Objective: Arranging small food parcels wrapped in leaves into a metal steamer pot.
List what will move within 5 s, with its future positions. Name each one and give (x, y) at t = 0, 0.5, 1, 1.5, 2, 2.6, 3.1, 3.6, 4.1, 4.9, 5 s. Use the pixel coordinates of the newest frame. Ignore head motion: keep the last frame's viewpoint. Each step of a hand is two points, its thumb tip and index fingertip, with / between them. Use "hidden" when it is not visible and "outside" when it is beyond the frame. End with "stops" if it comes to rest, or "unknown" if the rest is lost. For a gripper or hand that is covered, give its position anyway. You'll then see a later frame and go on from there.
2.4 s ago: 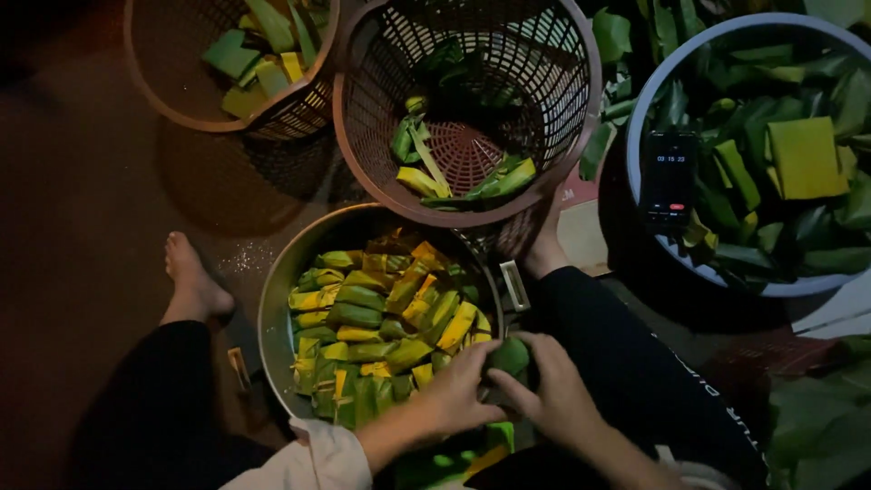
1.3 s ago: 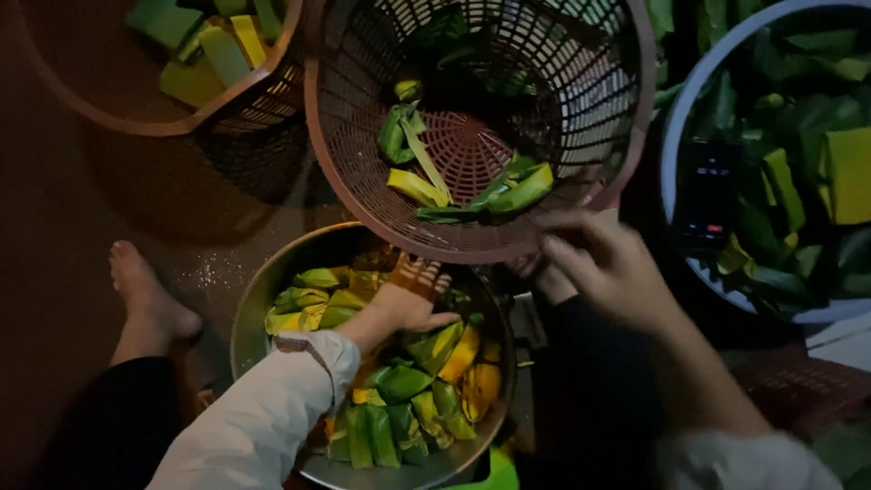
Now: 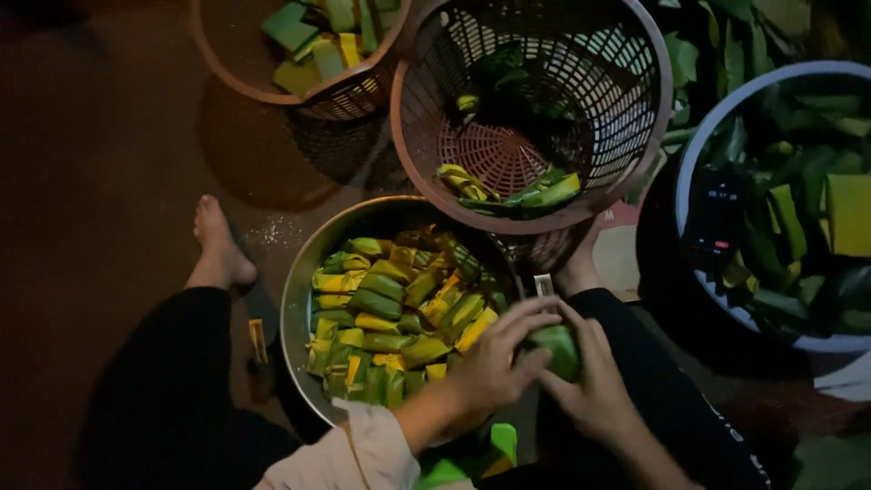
green leaf parcel: (555, 351) (486, 306) hidden hidden hidden hidden hidden hidden hidden hidden hidden
dark green leaf parcel: (544, 106) (544, 106) (544, 106) (534, 117) (521, 131) (508, 359) (423, 321) (415, 324) (424, 343) (414, 325) (416, 326)
left hand: (544, 353)/(554, 318) (491, 321)/(488, 302) (435, 267)/(415, 250) (445, 266)/(429, 247) (448, 248)/(452, 251) (510, 392)/(493, 333) (437, 348)/(421, 309) (431, 344)/(405, 317) (424, 319)/(407, 305) (424, 329)/(412, 309) (425, 330)/(412, 309)
right hand: (538, 369)/(563, 298) (564, 338)/(556, 307) (546, 265)/(535, 254) (509, 108)/(509, 99) (519, 141)/(545, 105) (500, 385)/(508, 350) (509, 350)/(513, 311) (514, 346)/(514, 310) (518, 332)/(515, 307) (449, 199)/(460, 194) (459, 199)/(471, 186)

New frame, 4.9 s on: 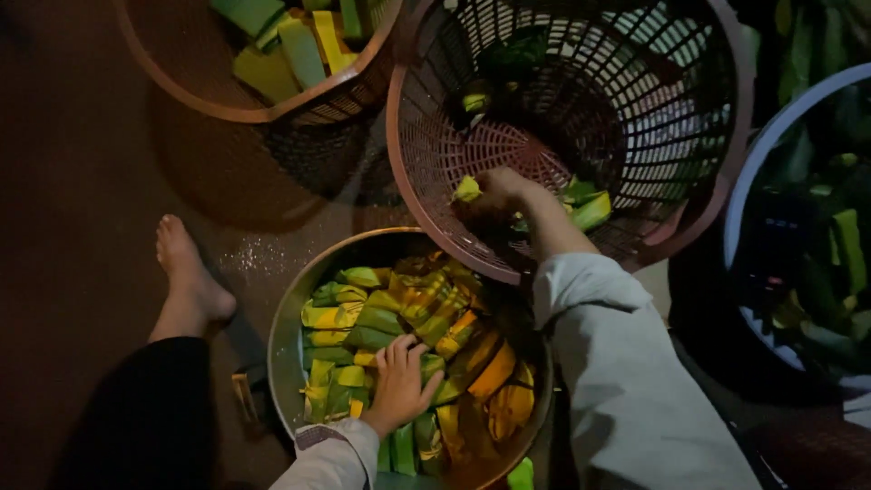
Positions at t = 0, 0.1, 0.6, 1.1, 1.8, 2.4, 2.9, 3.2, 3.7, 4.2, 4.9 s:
yellow leaf parcel: (471, 193) (486, 203) (567, 456) (449, 400) (417, 340) (412, 344) (396, 352) stops
yellow-green leaf parcel: (588, 208) (588, 208) (588, 208) (588, 208) (588, 208) (557, 223) (540, 177) (491, 458) outside (389, 404) (396, 392)
long dark green leaf parcel: (523, 230) (523, 230) (523, 230) (523, 230) (523, 230) (523, 230) (523, 230) (523, 230) (523, 230) (523, 230) (511, 148)
left hand: (441, 371)/(425, 346) (442, 372)/(425, 346) (536, 487)/(531, 433) (448, 416)/(444, 385) (433, 345)/(413, 329) (433, 343)/(414, 334) (364, 319)/(359, 303) outside/(486, 410) outside/(467, 473) (398, 415)/(384, 389) (392, 398)/(384, 384)
right hand: (466, 216)/(477, 206) (481, 223)/(495, 202) (543, 453)/(550, 409) (538, 466)/(554, 424) (571, 199)/(561, 184) (566, 234)/(569, 202) (556, 215)/(562, 176) (522, 486)/(526, 437) outside/(499, 422) (563, 402)/(567, 328) (519, 192)/(526, 173)

